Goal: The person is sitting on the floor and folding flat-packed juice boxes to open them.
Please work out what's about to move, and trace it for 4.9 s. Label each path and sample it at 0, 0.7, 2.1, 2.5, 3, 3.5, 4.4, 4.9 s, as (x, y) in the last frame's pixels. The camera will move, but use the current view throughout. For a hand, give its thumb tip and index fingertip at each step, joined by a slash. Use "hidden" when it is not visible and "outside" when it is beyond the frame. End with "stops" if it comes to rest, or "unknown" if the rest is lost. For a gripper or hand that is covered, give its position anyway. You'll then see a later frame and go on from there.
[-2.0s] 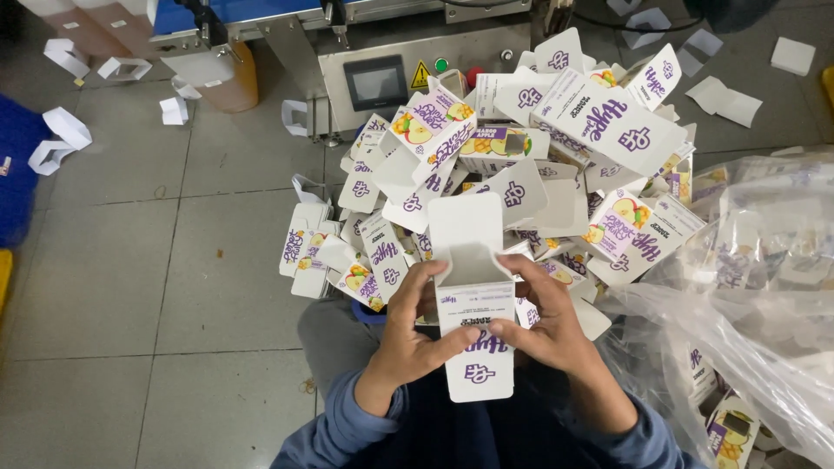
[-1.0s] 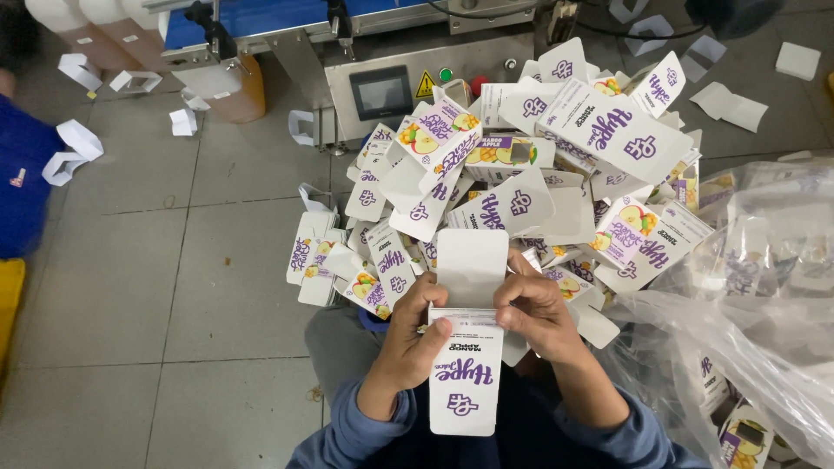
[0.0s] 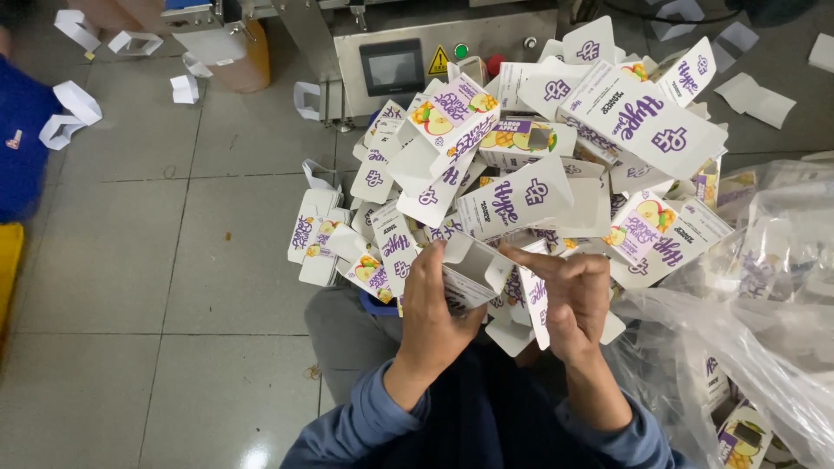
white and purple juice box: (472, 274) (485, 269) (485, 326) (474, 330) (457, 328) (260, 264) (482, 343) outside
left hand: (485, 295)/(438, 242) (489, 292)/(456, 241) (471, 311)/(464, 251) (455, 285)/(451, 253) (435, 290)/(426, 270) (215, 275)/(237, 259) (436, 339)/(436, 305) (300, 227)/(279, 222)
right hand: (558, 311)/(559, 275) (496, 281)/(488, 247) (496, 295)/(493, 260) (484, 283)/(482, 262) (462, 285)/(461, 277) (490, 318)/(482, 292) (489, 371)/(536, 340) outside

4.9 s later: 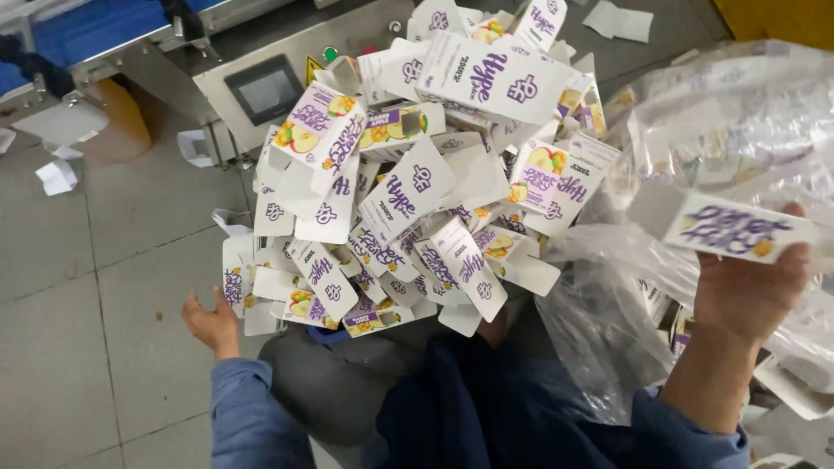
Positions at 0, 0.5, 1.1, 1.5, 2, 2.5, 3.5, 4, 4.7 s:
white and purple juice box: (730, 228) (510, 343) hidden hidden hidden hidden hidden (502, 355) (502, 355)
white and purple juice box: (244, 278) (241, 279) (177, 347) (430, 323) (421, 315) (439, 290) (431, 293) (497, 280) (440, 323)
left hand: (216, 290)/(192, 292) (249, 299)/(225, 292) (200, 369)/(183, 353) (438, 386)/(445, 318) (429, 379)/(423, 291) (454, 313)/(423, 292) (369, 295)/(416, 251) (421, 352)/(399, 316) (443, 322)/(418, 284)
right hand: (799, 249)/(796, 208) (536, 356)/(549, 285) (482, 343)/(467, 301) (471, 312)/(471, 268) (481, 310)/(498, 274) (452, 338)/(461, 334) (503, 328)/(487, 302) (553, 295)/(570, 189) (463, 289)/(452, 286)

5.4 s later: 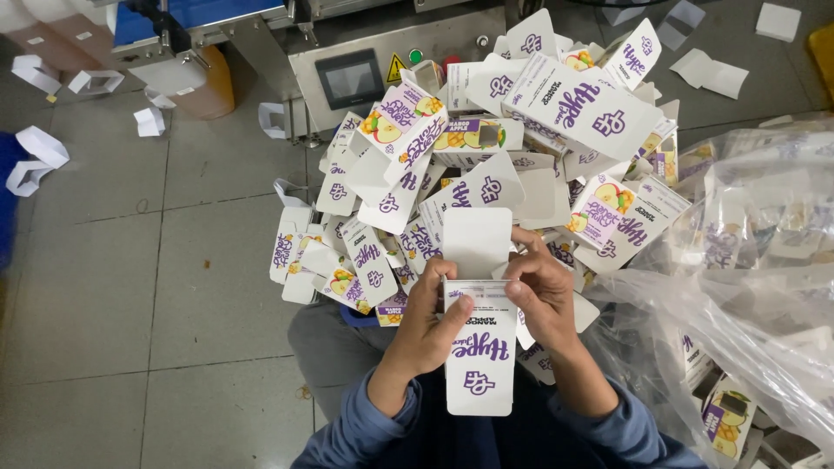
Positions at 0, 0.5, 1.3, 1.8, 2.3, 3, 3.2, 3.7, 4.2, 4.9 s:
white and purple juice box: (478, 323) (473, 297) (489, 290) (484, 293) (492, 296) (478, 347) (459, 366) (478, 377) (522, 368) (527, 346)
white and purple juice box: (294, 250) (294, 250) (294, 250) (294, 250) (294, 250) (294, 250) (294, 250) (294, 250) (288, 242) (270, 224)
left hand: (470, 300)/(463, 289) (489, 319)/(440, 237) (507, 328)/(464, 243) (510, 329)/(447, 232) (513, 333)/(448, 234) (486, 397)/(458, 301) (446, 399)/(444, 350) (386, 345)/(366, 295) (299, 271)/(277, 256) (298, 253)/(249, 245)
right hand: (512, 283)/(509, 287) (506, 271)/(512, 265) (506, 269)/(500, 248) (491, 292)/(480, 252) (487, 292)/(483, 266) (508, 358)/(498, 309) (496, 405)/(479, 338) (517, 404)/(485, 343) (578, 388)/(565, 338) (577, 358)/(584, 319)

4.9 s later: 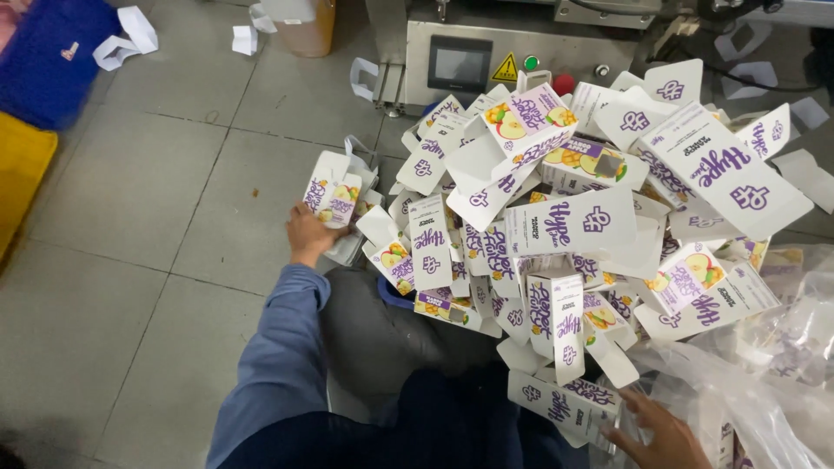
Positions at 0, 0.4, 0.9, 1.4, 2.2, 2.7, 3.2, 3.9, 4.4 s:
white and purple juice box: (566, 405) (599, 447) stops
white and purple juice box: (334, 193) (341, 183) (546, 394) (613, 352) (643, 433) (649, 412) (651, 398) (624, 379) (618, 362)
left hand: (350, 230)/(305, 206) (365, 233)/(354, 217) (474, 352)/(499, 363) (551, 356)/(528, 280) (560, 364)/(555, 340) (555, 356)/(547, 333) (553, 361)/(537, 308) (540, 353)/(517, 284) (551, 364)/(505, 276)
right hand: (607, 432)/(623, 393) (612, 414)/(610, 366) (583, 357)/(544, 339) (574, 354)/(581, 312) (586, 367)/(585, 353) (577, 357)/(588, 334) (576, 356)/(591, 351) (552, 356)/(623, 313) (574, 368)/(568, 335)

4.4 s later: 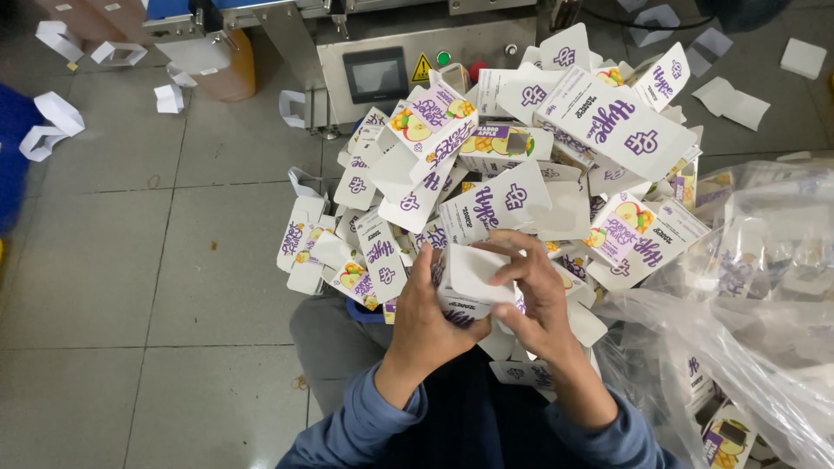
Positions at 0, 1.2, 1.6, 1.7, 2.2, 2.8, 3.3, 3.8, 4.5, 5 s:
white and purple juice box: (524, 373) (524, 373) (524, 373) (524, 373) (524, 373) (524, 373) (524, 373) (544, 365) (582, 378) (582, 296)
white and purple juice box: (474, 284) (465, 285) (465, 291) (465, 290) (449, 323) (440, 373) (342, 286) (397, 280) (395, 303) (404, 312)
left hand: (489, 316)/(425, 246) (489, 318)/(411, 230) (488, 326)/(415, 232) (486, 330)/(418, 234) (466, 348)/(400, 281) (435, 400)/(428, 349) (357, 311)/(329, 283) (398, 275)/(353, 240) (386, 301)/(345, 265) (405, 337)/(356, 315)
right hand: (491, 310)/(487, 284) (466, 286)/(458, 252) (463, 290)/(452, 259) (463, 291)/(451, 263) (462, 345)/(453, 291) (468, 411)/(464, 340) (562, 394)/(607, 351) (576, 386)/(601, 352) (619, 411)/(633, 362) (593, 321)/(633, 315)

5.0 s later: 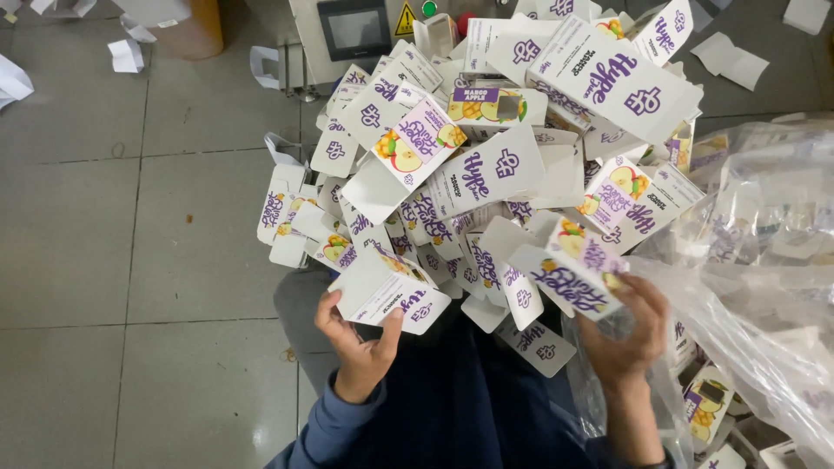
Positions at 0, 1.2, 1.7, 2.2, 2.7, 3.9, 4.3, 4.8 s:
white and purple juice box: (537, 345) (537, 345) (537, 345) (537, 345) (537, 345) (564, 380) (437, 312) (419, 269)
white and purple juice box: (573, 270) (540, 247) stops
white and purple juice box: (388, 289) (300, 19) (370, 42) (395, 51) stops
left hand: (390, 314)/(336, 294) (319, 72)/outside (371, 22)/(364, 0) (416, 25)/(398, 27) outside/(411, 22) (496, 422)/(492, 340) (437, 346)/(403, 290) (423, 297)/(390, 251)
right hand: (583, 294)/(624, 288) (577, 292)/(619, 274) (598, 287)/(639, 272) (608, 294)/(643, 286) (584, 332)/(593, 322) (620, 377)/(616, 375) (518, 331)/(518, 297) (500, 349)/(494, 323)

